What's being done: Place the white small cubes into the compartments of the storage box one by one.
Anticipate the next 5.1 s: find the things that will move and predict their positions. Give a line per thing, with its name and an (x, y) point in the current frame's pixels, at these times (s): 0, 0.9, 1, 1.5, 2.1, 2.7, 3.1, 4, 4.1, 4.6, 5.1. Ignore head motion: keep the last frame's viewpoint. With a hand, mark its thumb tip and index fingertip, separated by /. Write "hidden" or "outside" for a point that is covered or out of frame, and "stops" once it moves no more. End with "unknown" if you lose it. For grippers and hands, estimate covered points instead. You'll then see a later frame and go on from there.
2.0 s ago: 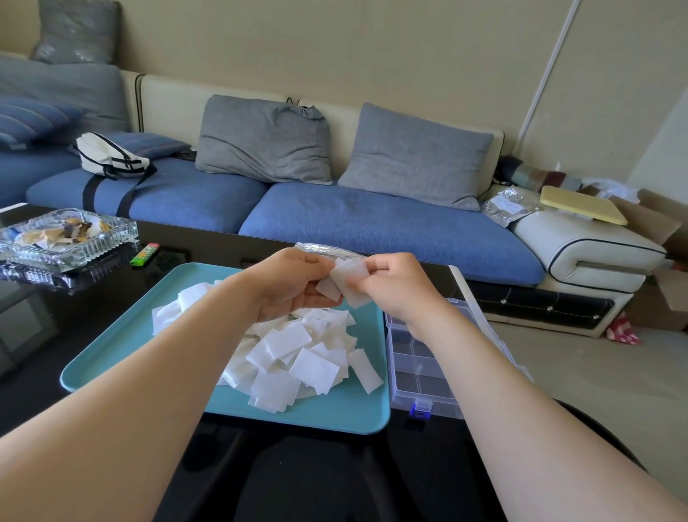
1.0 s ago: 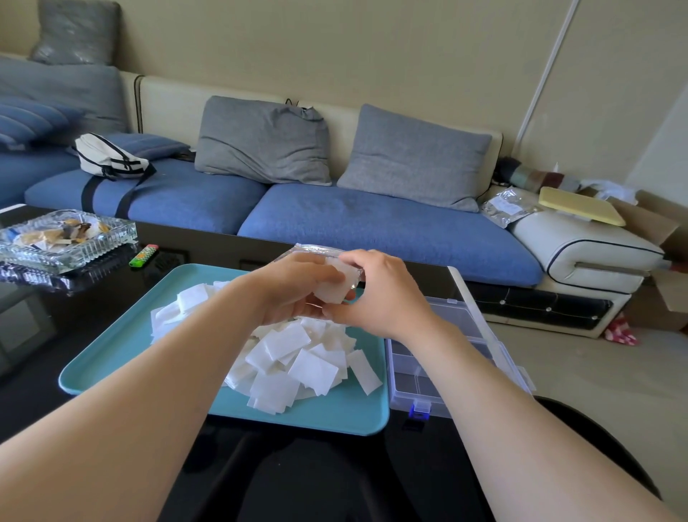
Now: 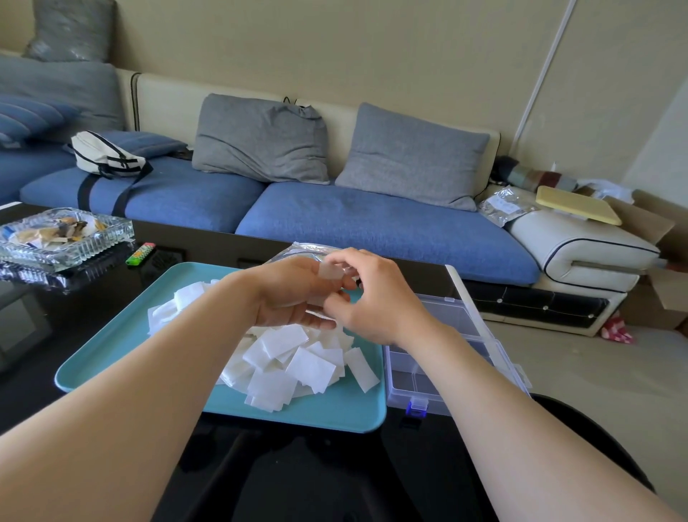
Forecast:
small stack of white pads: (332, 277) (320, 286) (320, 295) (318, 280) (332, 289) (343, 282) (395, 303) (402, 368) stops
white rectangular pad: (361, 369) (361, 369) (362, 373) (354, 316) (332, 288) hidden hidden hidden hidden hidden hidden
left hand: (344, 291)/(356, 296) (343, 283)/(338, 291) (340, 275)/(338, 296) (315, 249)/(335, 276) (336, 275)/(357, 289) (357, 288)/(359, 306) (384, 330)/(375, 334) (387, 362)/(400, 360) (360, 331)/(395, 343) (313, 348)/(332, 340) (316, 350)/(324, 347)
right hand: (328, 296)/(323, 267) (360, 353)/(349, 342) (361, 364)/(347, 343) (357, 302)/(349, 297) (350, 274)/(345, 265) (352, 284)/(342, 262) (406, 288)/(392, 291) (392, 353)/(398, 346) (391, 355)/(405, 344) (350, 335)/(364, 326) (333, 358)/(337, 357)

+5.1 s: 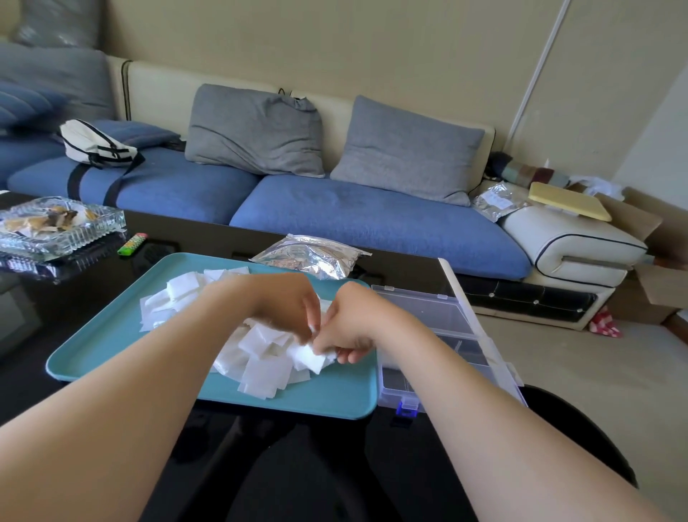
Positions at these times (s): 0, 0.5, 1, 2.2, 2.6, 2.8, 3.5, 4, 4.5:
small stack of white pads: (310, 355) (341, 272) (324, 269) (322, 293) (316, 290) (322, 291) (340, 272) (344, 273) (370, 282)
left hand: (308, 339)/(317, 336) (319, 271)/(326, 277) (332, 245)/(342, 255) (321, 215)/(353, 286) (319, 216)/(344, 277) (323, 217)/(352, 280) (340, 289)/(359, 287) (345, 287)/(365, 288) (362, 296)/(387, 297)
right hand: (325, 347)/(329, 346) (359, 271)/(346, 268) (338, 258)/(332, 258) (315, 262)/(319, 266) (319, 276)/(311, 265) (329, 275)/(317, 263) (341, 263)/(336, 245) (333, 298)/(341, 272) (387, 274)/(366, 271)

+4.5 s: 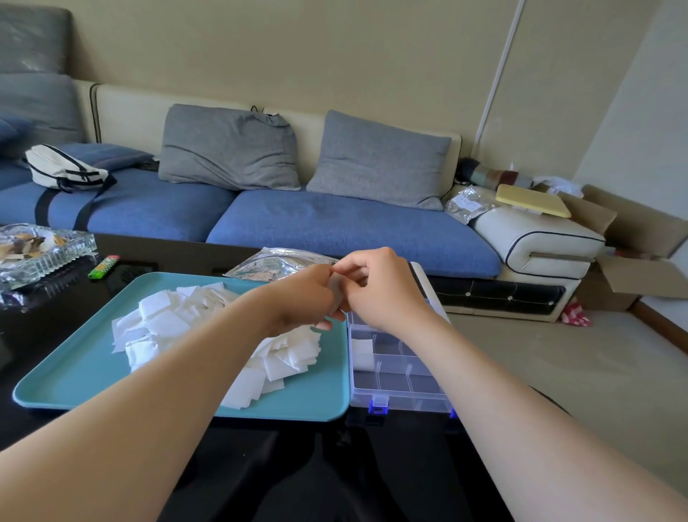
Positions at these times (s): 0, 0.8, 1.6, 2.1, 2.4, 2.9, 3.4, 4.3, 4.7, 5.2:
small stack of white pads: (337, 288) (361, 344) hidden hidden hidden hidden hidden hidden hidden hidden
small stack of white pads: hidden hidden hidden hidden hidden (283, 298) (290, 293) (297, 293) (291, 301) (281, 296)
left hand: (329, 302)/(353, 302) (362, 365)/(356, 322) (298, 326)/(304, 333) (272, 358)/(288, 327) (288, 340)/(297, 305) (290, 309)/(296, 295) (282, 295)/(296, 293) (294, 294)/(313, 293) (293, 298)/(315, 298) (266, 287)/(282, 296)
right hand: (350, 279)/(330, 277) (370, 339)/(363, 330) (321, 346)/(313, 342) (311, 345)/(298, 353) (314, 326)/(317, 339) (307, 344)/(313, 353) (278, 338)/(290, 329) (313, 276)/(307, 277) (280, 321)/(288, 274) (284, 324)/(296, 317)

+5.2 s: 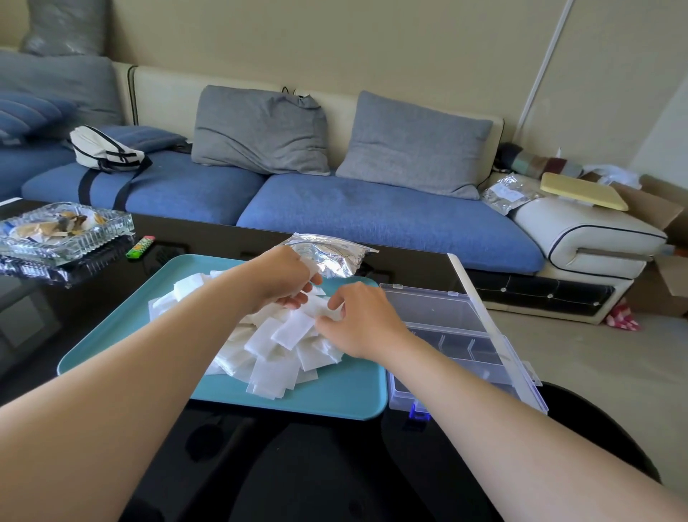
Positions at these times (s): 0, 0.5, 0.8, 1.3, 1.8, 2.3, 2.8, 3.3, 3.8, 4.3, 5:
small stack of white pads: (317, 284) (305, 278) (319, 284) (332, 287) (323, 278) (325, 285) (342, 282) (351, 277) (355, 278) (375, 283) (408, 351)
left hand: (302, 275)/(317, 285) (292, 291)/(308, 291) (304, 277)/(318, 282) (324, 295)/(344, 299) (312, 280)/(326, 273) (311, 288)/(337, 289) (330, 298)/(352, 295) (344, 288)/(361, 290) (354, 253)/(374, 279) (373, 254)/(387, 287) (406, 373)/(399, 343)
right hand: (319, 315)/(331, 307) (313, 313)/(312, 317) (337, 272)/(335, 269) (351, 274)/(341, 257) (325, 309)/(338, 301) (333, 288)/(333, 286) (345, 281)/(348, 268) (330, 287)/(345, 281) (332, 294)/(349, 277) (387, 269)/(376, 283) (408, 329)/(395, 329)

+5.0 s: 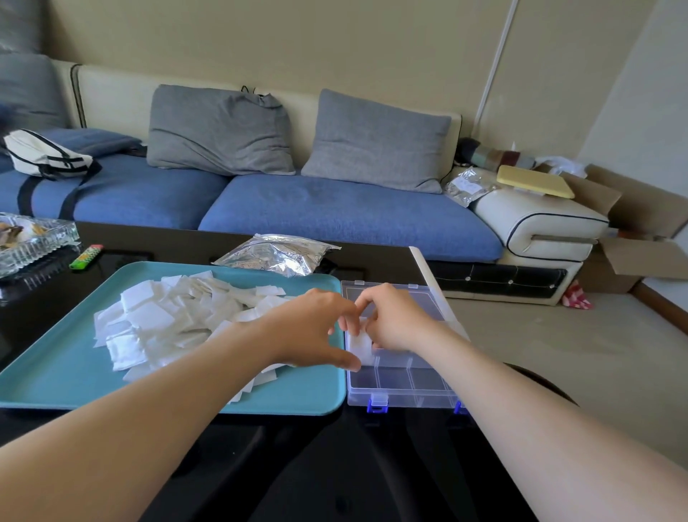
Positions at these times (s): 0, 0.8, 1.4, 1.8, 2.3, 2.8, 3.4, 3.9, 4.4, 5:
small stack of white pads: hidden hidden hidden hidden (298, 308) (294, 308) (299, 305) (308, 287) (302, 269) (297, 277)
white rectangular pad: hidden hidden hidden hidden hidden hidden hidden hidden (286, 324) (303, 383)
left hand: (362, 365)/(355, 336) (291, 309)/(305, 318) (285, 311)/(301, 319) (303, 354)/(306, 330) (313, 286)/(298, 293) (312, 284)/(297, 298) (304, 284)/(300, 302) (315, 306)/(322, 314) (317, 279)/(315, 300) (314, 288)/(324, 292)
right hand: (366, 322)/(353, 323) (356, 330)/(378, 330) (385, 324)/(384, 323) (351, 302)/(359, 309) (304, 295)/(308, 296) (307, 298)/(316, 307) (319, 296)/(325, 294) (317, 280)/(322, 281) (298, 306)/(303, 241) (284, 306)/(289, 246)

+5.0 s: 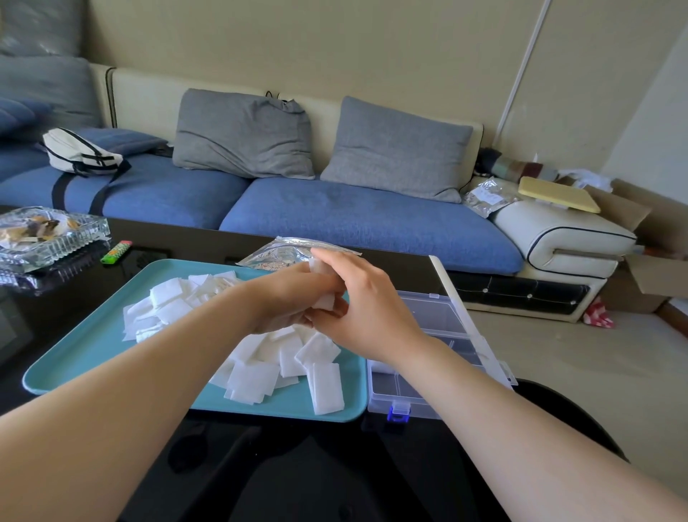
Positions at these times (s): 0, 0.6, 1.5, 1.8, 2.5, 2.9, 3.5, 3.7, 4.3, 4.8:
small stack of white pads: (324, 282) (332, 285) (297, 287) (307, 290) (329, 298) (329, 296) (324, 288) (320, 295) (333, 277) (345, 286)
left hand: (340, 293)/(349, 298) (349, 302)/(356, 307) (323, 288)/(303, 315) (299, 300)/(301, 309) (331, 276)/(336, 291) (331, 266)/(346, 289) (322, 288)/(340, 289) (312, 304)/(333, 304) (330, 247)/(349, 270) (336, 293)/(358, 297)
right hand: (310, 310)/(318, 251) (312, 314)/(321, 261) (319, 401)/(325, 368) (324, 387)/(324, 369) (342, 288)/(344, 283) (338, 278)/(344, 276) (348, 273)/(321, 260) (341, 278)/(324, 269) (316, 297)/(324, 267) (331, 310)/(342, 270)

